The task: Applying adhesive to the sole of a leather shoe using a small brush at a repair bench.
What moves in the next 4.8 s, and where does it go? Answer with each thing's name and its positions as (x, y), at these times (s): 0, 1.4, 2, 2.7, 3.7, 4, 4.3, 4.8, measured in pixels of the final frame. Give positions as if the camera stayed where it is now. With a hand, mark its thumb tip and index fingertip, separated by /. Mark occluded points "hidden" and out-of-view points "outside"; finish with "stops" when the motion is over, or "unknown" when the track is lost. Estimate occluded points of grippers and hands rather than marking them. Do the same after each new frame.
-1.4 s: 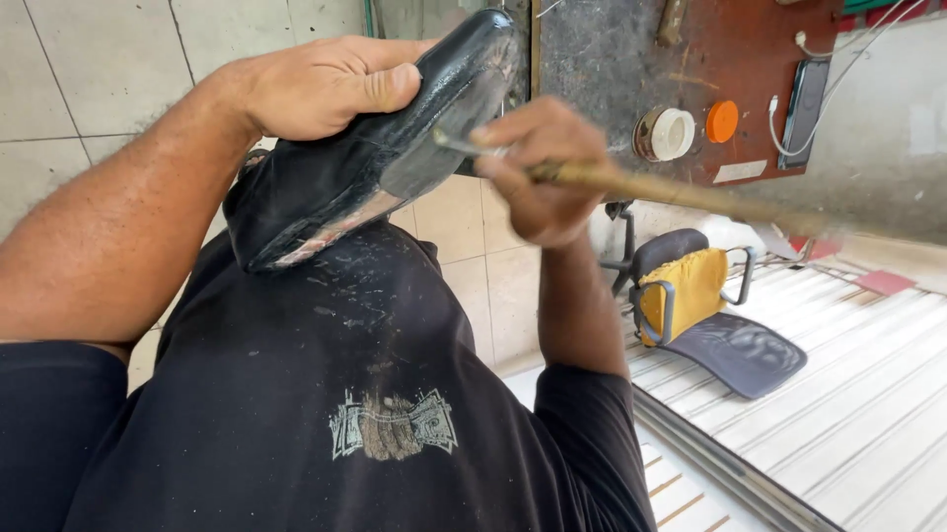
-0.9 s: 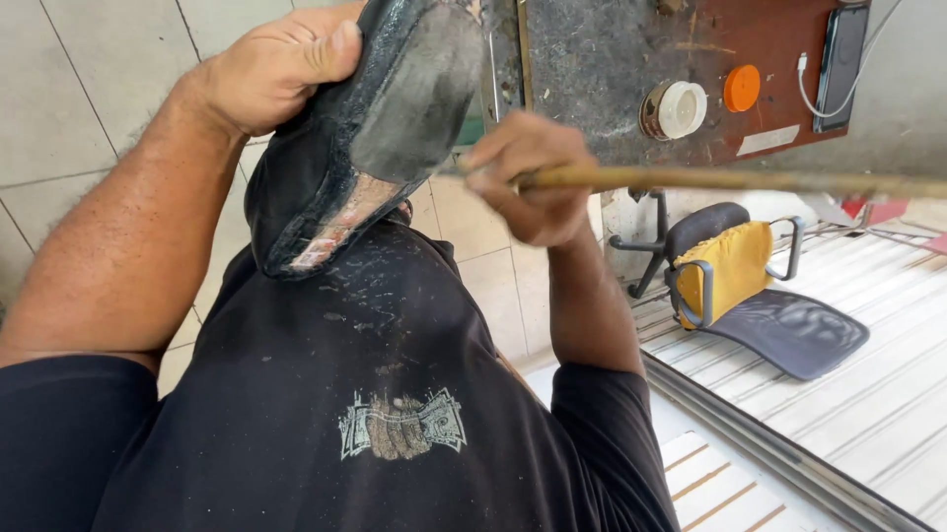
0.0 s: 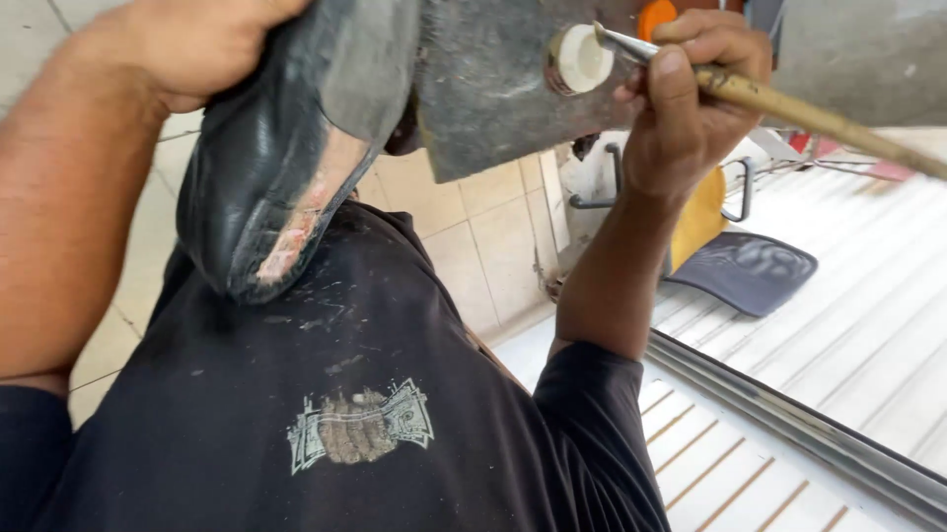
black leather shoe: (303, 126) (338, 121) (331, 142) (314, 134) (324, 138) (323, 138) (326, 139) (317, 135)
long wooden-handled brush: (777, 103) (677, 129) (655, 40) (613, 135) outside outside (622, 20) (617, 132)
left hand: outside/(358, 23) (361, 66)/outside (356, 80)/outside (351, 63)/outside (348, 70)/outside (350, 73)/outside (351, 70)/outside (355, 64)/outside
right hand: (651, 58)/(672, 63) (628, 107)/(633, 90) (499, 6)/(518, 3) (431, 107)/(457, 109) outside outside (450, 37)/(486, 26) (428, 91)/(460, 99)

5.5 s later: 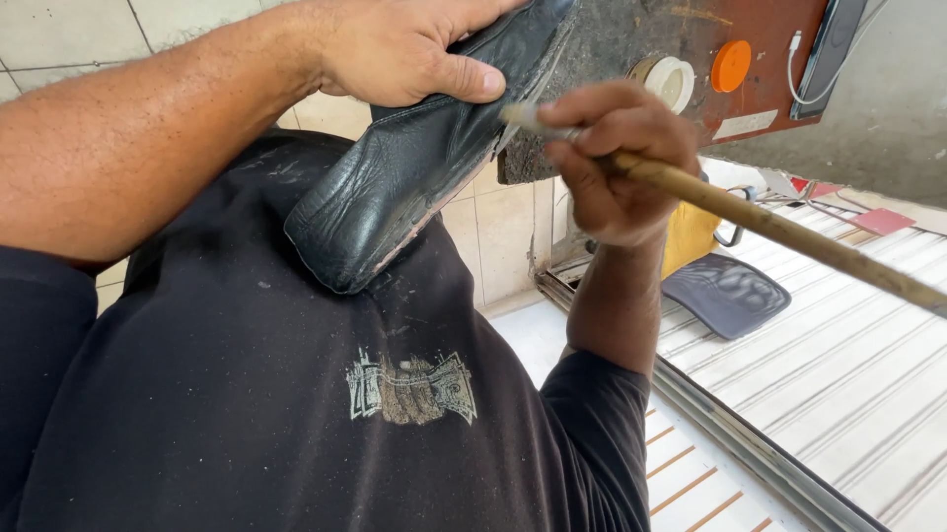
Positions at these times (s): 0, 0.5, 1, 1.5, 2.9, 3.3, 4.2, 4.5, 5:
black leather shoe: (426, 140) (423, 140) (516, 105) (569, 17) (442, 10) outside outside outside outside
long wooden-handled brush: (725, 205) (743, 168) (916, 147) (841, 249) (832, 114) (687, 104) (700, 100) (705, 61) (718, 49)
left hand: (498, 89)/(555, 27) (487, 86)/outside (506, 114)/outside (499, 97)/outside (439, 71)/outside outside outside outside outside
right hand: (549, 151)/(568, 163) (578, 97)/(617, 108) (782, 23)/(814, 30) (744, 80)/(797, 99) (617, 74)/(696, 47) outside/(566, 5) (480, 101)/(534, 87) (501, 54)/(562, 26) outside

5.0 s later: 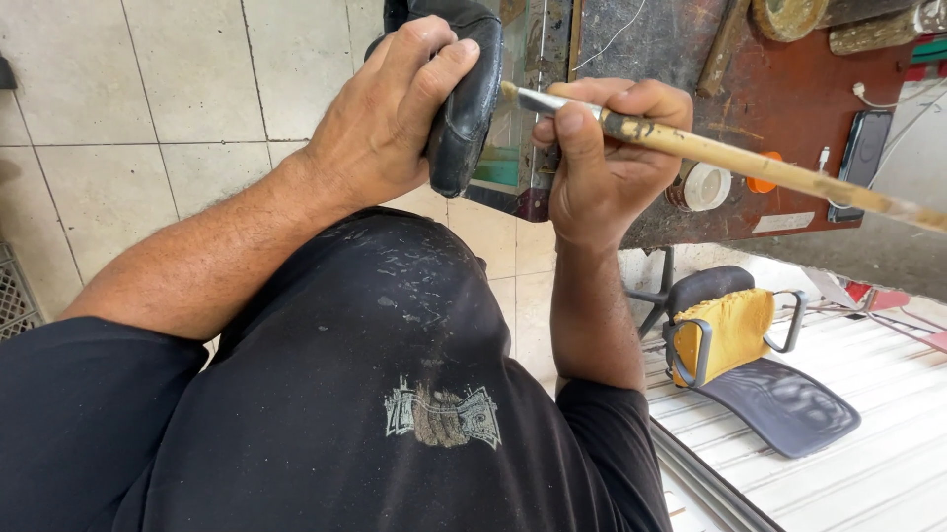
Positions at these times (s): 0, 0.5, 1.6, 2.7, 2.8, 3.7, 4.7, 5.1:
black leather shoe: (465, 96) (474, 122) (471, 134) (471, 163) (464, 167) (475, 196) (511, 226) (510, 228)
long wooden-handled brush: (722, 155) (710, 171) (831, 152) (727, 25) (711, 43) (884, 275) (747, 259) (769, 238)
left hand: (457, 108)/(471, 48) (449, 146)/(491, 62) (427, 185)/(481, 149) (449, 168)/(517, 156) (455, 160)/(517, 139) (480, 173)/(524, 146) (533, 214)/(579, 133) (534, 220)/(584, 140)
right hand: (572, 105)/(617, 111) (555, 162)/(606, 141) (605, 137)/(656, 127) (597, 45)/(604, 49) (567, 66)/(584, 77) (725, 208)/(738, 201) (645, 231)/(672, 222) (658, 198)/(672, 201)

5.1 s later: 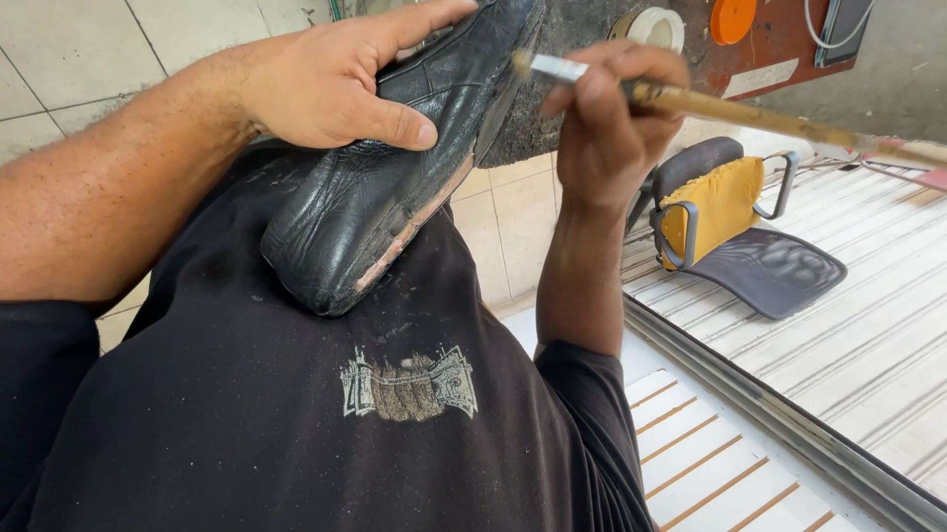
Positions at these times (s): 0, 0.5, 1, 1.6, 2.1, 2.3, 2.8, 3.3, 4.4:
black leather shoe: (407, 155) (401, 158) (404, 153) (401, 154) (406, 157) (407, 153) (391, 166) (366, 153) (345, 160)
long wooden-handled brush: (732, 112) (684, 171) (672, 159) (696, 203) (712, 211) (731, 163) (757, 106) (793, 44) (715, 57)
left hand: (430, 141)/(482, 11) (433, 136)/(479, 53) (439, 134)/(489, 52) (439, 142)/(494, 41) (440, 143)/(493, 17) (434, 139)/(469, 6) (410, 148)/(470, 18) (371, 149)/outside (361, 144)/(428, 10)
right hand: (586, 80)/(604, 82) (538, 137)/(562, 134) (517, 152)/(554, 149) (536, 143)/(567, 153) (547, 132)/(573, 150) (560, 104)/(595, 111) (580, 50)/(621, 48) outside (523, 36)/(562, 37)

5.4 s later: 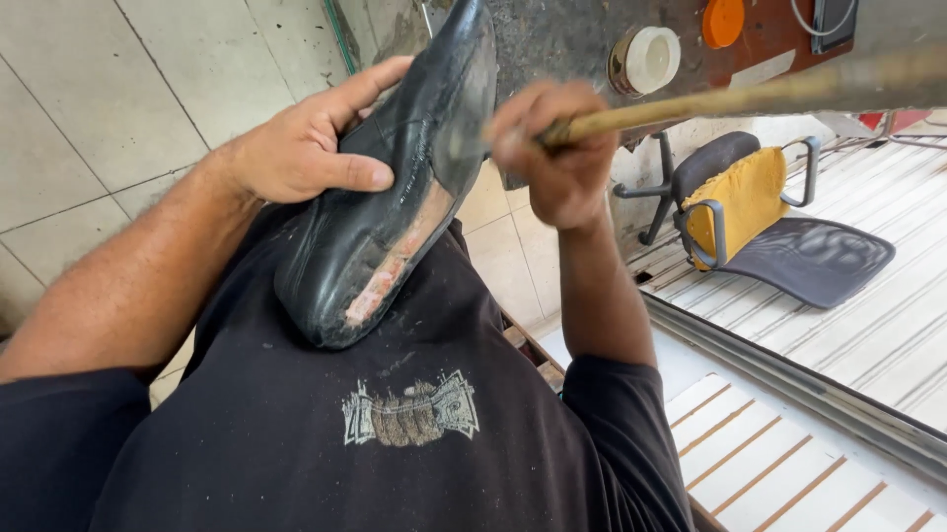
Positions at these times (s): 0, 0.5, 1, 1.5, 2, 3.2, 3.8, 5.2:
black leather shoe: (397, 185) (400, 163) (396, 175) (397, 151) (462, 111) (498, 26) (496, 47) (489, 46)
long wooden-handled brush: (695, 105) (717, 128) (635, 50) (731, 150) (861, 126) (813, 132) (744, 130) (752, 76)
left hand: (388, 173)/(418, 57) (377, 159)/(413, 47) (385, 157)/(431, 49) (334, 184)/(390, 94) (399, 99)/(434, 25) (434, 162)/(404, 40) (454, 141)/(433, 36) (428, 97)/(429, 44)
right hand: (510, 122)/(542, 118) (508, 118)/(529, 119) (480, 90)/(518, 73) (639, 139)/(668, 141) (717, 83)/(728, 78) (730, 80)/(738, 76) (629, 99)/(654, 90) (572, 38)/(604, 34)

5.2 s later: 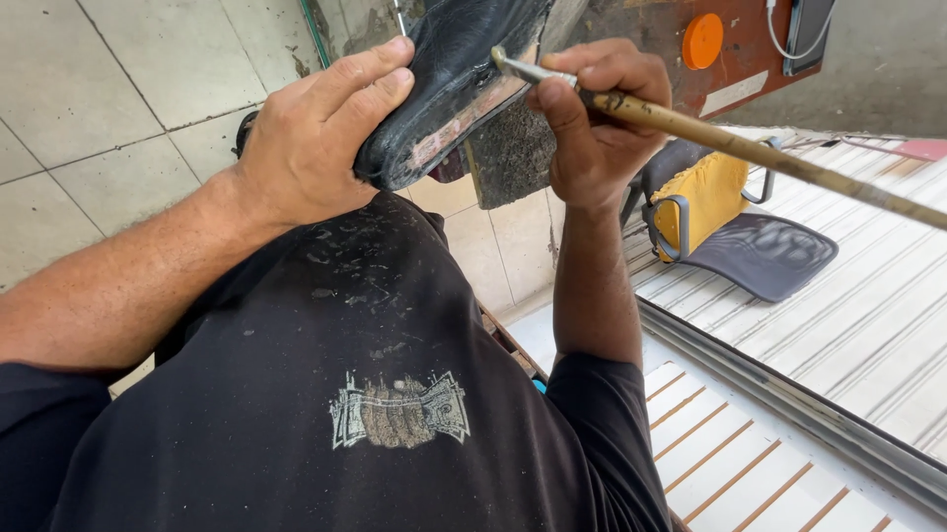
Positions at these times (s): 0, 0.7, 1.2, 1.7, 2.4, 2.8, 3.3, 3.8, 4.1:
long wooden-handled brush: (725, 142) (690, 187) (723, 136) (772, 45) (782, 97) (744, 136) (743, 128) (710, 206) (729, 204)
left hand: (401, 123)/(402, 75) (380, 125)/(403, 79) stops
right hand: (551, 84)/(584, 84) (512, 109)/(548, 113) (555, 63)/(593, 74) outside/(639, 6) (591, 26)/(612, 25) (552, 75)/(571, 84) (548, 68)/(570, 74) (509, 118)/(529, 132) (527, 96)/(545, 111)

